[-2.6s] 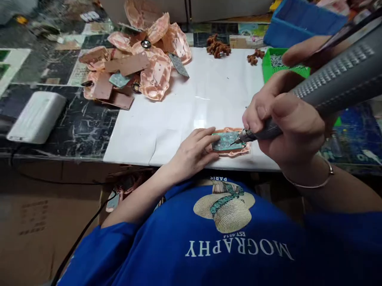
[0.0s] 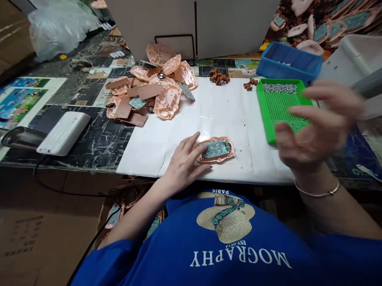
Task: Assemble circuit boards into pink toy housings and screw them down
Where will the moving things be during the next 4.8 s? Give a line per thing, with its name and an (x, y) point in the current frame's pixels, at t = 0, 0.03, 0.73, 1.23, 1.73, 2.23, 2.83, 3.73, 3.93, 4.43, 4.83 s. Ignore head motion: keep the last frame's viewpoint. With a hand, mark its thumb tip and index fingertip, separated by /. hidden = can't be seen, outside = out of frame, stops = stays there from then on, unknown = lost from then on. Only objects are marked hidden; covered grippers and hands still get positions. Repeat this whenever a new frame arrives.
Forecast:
brown plastic antler piece: (219, 77) (219, 77) (222, 75) (225, 74) (232, 129) (231, 138) (235, 152) (235, 157) (236, 148) (255, 133) (239, 141)
left hand: (211, 166)/(210, 146) (213, 166)/(212, 145) (219, 157)/(219, 142) (219, 157)/(219, 141) (213, 148)/(212, 134) (226, 145)/(225, 136) (222, 152)/(226, 150) (220, 157)/(227, 159) (225, 158)/(231, 159) (229, 156)/(228, 143) (224, 156)/(224, 145)

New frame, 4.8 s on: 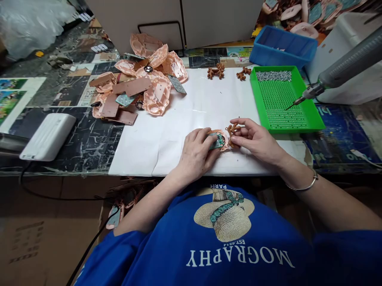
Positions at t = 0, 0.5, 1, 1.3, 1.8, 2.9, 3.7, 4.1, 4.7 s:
pink housing with fitted circuit board: (217, 141) (218, 141) (216, 142) (216, 142) (217, 142) (119, 226) hidden hidden hidden
brown plastic antler piece: (233, 133) (233, 134) (232, 141) (232, 142) (231, 143) (131, 207) hidden hidden hidden
pink toy housing shell: (157, 95) (157, 95) (157, 95) (157, 95) (157, 95) (157, 95) (155, 97) (198, 139) (214, 155)
green circuit board with brown back: hidden hidden hidden hidden hidden hidden hidden (173, 127) (183, 142)
pink housing with loose wired board: hidden hidden hidden hidden hidden hidden hidden (169, 111) (185, 128)
left hand: (219, 149)/(218, 138) (221, 150)/(218, 139) (219, 150)/(217, 141) (220, 150)/(218, 141) (220, 150)/(217, 141) (131, 221)/(125, 214) (178, 184)/(184, 179) (190, 158)/(193, 150) (204, 164)/(205, 151)
right hand: (229, 138)/(229, 124) (227, 140)/(228, 128) (227, 132)/(227, 130) (226, 132)/(226, 132) (223, 133)/(227, 133) (227, 132)/(228, 130) (168, 96)/(166, 102) (212, 136)/(210, 140) (195, 120)/(187, 120)

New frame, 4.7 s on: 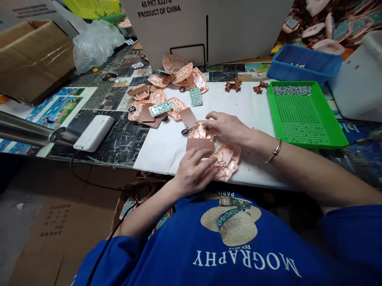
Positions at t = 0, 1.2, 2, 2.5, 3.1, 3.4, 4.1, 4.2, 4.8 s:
pink toy housing shell: (226, 161) (232, 150) (231, 153) (236, 158) (236, 163) (236, 161) (237, 161) (236, 161) (233, 157)
green circuit board with brown back: (199, 146) (222, 150) (227, 136) (226, 141) (225, 146) (225, 145) (254, 136) (259, 135) (258, 133)
small round black speaker: hidden (247, 160) (244, 155) (244, 164) (244, 167) (245, 166) (247, 165) (247, 165) (245, 157)
left hand: (217, 169)/(218, 157) (223, 157)/(225, 146) (227, 134)/(217, 137) unknown
right hand: (211, 127)/(203, 127) (249, 163)/(244, 156) (247, 156)/(246, 156) (249, 162)/(248, 164) (252, 165)/(245, 168) (249, 166)/(244, 168) (257, 145)/(260, 147) (258, 143)/(263, 146) (256, 140)/(261, 143)

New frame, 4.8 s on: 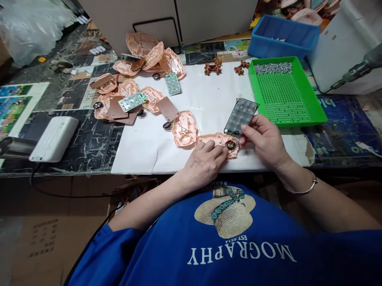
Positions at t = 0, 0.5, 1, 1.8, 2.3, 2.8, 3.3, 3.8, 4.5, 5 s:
green circuit board with brown back: (241, 118) (246, 119) (253, 129) (246, 136) (240, 136) (234, 135) (232, 136) (230, 136) (229, 135) (229, 133)
left hand: (225, 157)/(225, 151) (238, 149)/(224, 140) (229, 144)/(228, 144) (229, 148)/(225, 152) (225, 157)/(224, 153) (221, 157)/(225, 151) (223, 157)/(227, 151) (223, 156)/(224, 153) (223, 156)/(224, 153) (223, 156)/(226, 150)
right hand: (240, 126)/(245, 129) (242, 131)/(245, 132) (245, 139)/(251, 137) (246, 140)/(247, 138) (239, 139)/(242, 139) (234, 139)/(234, 137) (235, 138)/(235, 139) (234, 137)/(235, 140) (233, 136)/(236, 138) (235, 134)/(236, 137)

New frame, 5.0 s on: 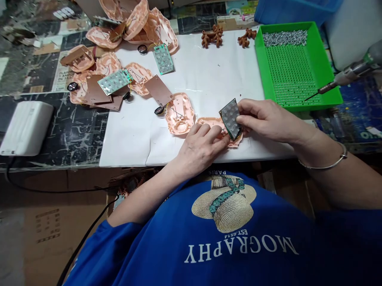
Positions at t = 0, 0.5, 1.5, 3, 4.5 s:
pink toy housing shell: (219, 131) (219, 132) (219, 136) (224, 144) (236, 141)
green circuit board with brown back: (231, 119) (229, 120) (219, 131) (227, 144) (233, 142)
left hand: (223, 145)/(227, 138) (224, 145)/(227, 138) (204, 137)/(211, 113) (223, 157)/(217, 119) (227, 150)/(229, 146)
right hand: (237, 120)/(238, 123) (235, 119)/(240, 123) (224, 124)/(221, 126) (230, 154)/(223, 138) unknown

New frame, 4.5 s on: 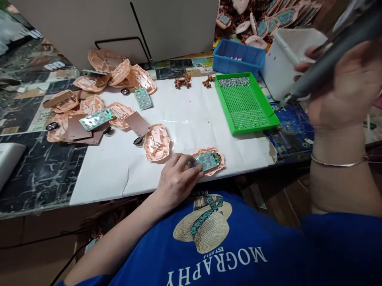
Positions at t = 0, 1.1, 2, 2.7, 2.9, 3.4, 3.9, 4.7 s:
gray electric screwdriver: (334, 60) (280, 43) (254, 105) (248, 102) (251, 99) (285, 32) (281, 39) (243, 97)
pink toy housing shell: (207, 162) (207, 162) (208, 162) (208, 161) (208, 162) (207, 162) (214, 156) (212, 157)
green circuit board with brown back: (205, 163) (207, 162) (207, 161) (208, 161) (207, 162) (204, 162) (213, 156) (210, 156)
small round black speaker: (217, 158) (217, 158) (217, 158) (218, 158) (218, 158) (218, 158) (226, 152) (224, 154)
left hand: (201, 171)/(202, 167) (201, 174)/(200, 177) (203, 174)/(203, 176) (202, 173)/(203, 176) (203, 173)/(203, 177) (193, 174)/(195, 164) (204, 165)/(204, 158) (204, 168)/(203, 152)
right hand: (348, 38)/(328, 23) (232, 91)/(212, 89) (222, 119)/(229, 97) (210, 131)/(220, 118) (216, 126)/(222, 106) (246, 58)/(255, 49) (245, 67)/(250, 60) (211, 113)/(220, 99)

